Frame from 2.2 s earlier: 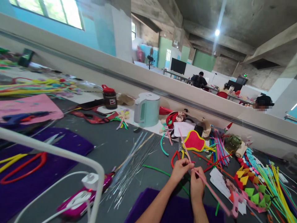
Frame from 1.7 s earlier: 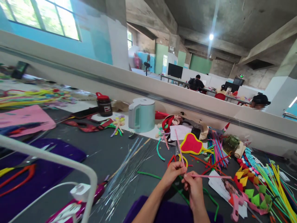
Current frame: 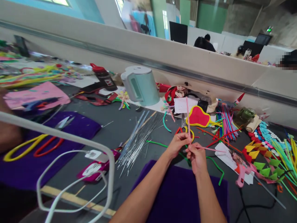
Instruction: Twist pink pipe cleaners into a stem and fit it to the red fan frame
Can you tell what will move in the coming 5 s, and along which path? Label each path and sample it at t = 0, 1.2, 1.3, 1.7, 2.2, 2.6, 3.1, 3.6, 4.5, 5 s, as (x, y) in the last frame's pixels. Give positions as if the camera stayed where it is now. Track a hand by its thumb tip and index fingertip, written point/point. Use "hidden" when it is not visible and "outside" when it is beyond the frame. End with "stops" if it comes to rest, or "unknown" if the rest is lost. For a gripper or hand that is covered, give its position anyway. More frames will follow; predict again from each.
pink pipe cleaners: (191, 143) (184, 140) (184, 139) (187, 143) (189, 144) (188, 145) (188, 148) (191, 143) (188, 148) (190, 146)
left hand: (193, 140)/(190, 141) (186, 137)/(182, 141) (186, 136)/(181, 142) (189, 140)/(187, 144) (191, 143)/(190, 145) (190, 142)/(188, 145) (190, 146)/(188, 148) (193, 142)/(191, 145) (190, 144)/(187, 147) (192, 142)/(189, 145)
right hand: (189, 145)/(192, 147) (197, 149)/(195, 150) (193, 153)/(192, 151) (191, 150)/(188, 147) (191, 148)/(189, 146) (191, 149)/(190, 148) (190, 149)/(190, 150) (195, 147)/(192, 152) (189, 149)/(188, 151) (192, 148)/(190, 153)

